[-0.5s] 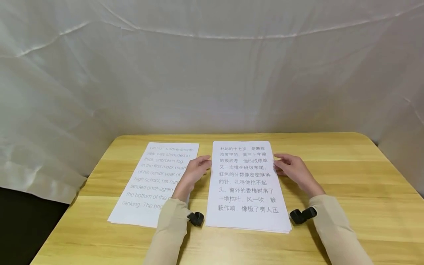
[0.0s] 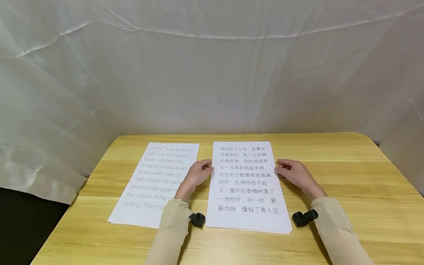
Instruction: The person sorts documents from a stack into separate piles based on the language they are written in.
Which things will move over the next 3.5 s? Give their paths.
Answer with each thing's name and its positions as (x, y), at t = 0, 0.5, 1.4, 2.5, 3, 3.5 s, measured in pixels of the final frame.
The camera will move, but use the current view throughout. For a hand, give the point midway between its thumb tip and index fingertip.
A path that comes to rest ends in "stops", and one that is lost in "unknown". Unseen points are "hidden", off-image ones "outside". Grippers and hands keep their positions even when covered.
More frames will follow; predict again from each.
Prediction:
paper sheet with Chinese text: (246, 183) (246, 182) (246, 182) (245, 175) (245, 175) (254, 175)
right hand: (277, 164) (274, 166) (274, 166) (277, 160) (277, 160) (286, 159)

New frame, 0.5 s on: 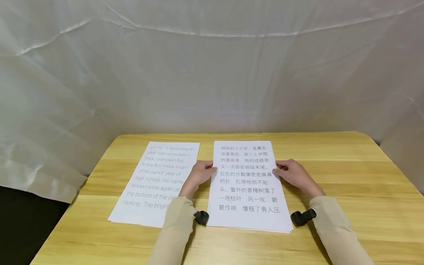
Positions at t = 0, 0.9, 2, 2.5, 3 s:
paper sheet with Chinese text: (246, 182) (247, 181) (246, 174) (246, 174) (254, 174)
left hand: (216, 170) (219, 165) (213, 161) (213, 161) (221, 161)
right hand: (275, 166) (275, 165) (278, 159) (278, 159) (287, 158)

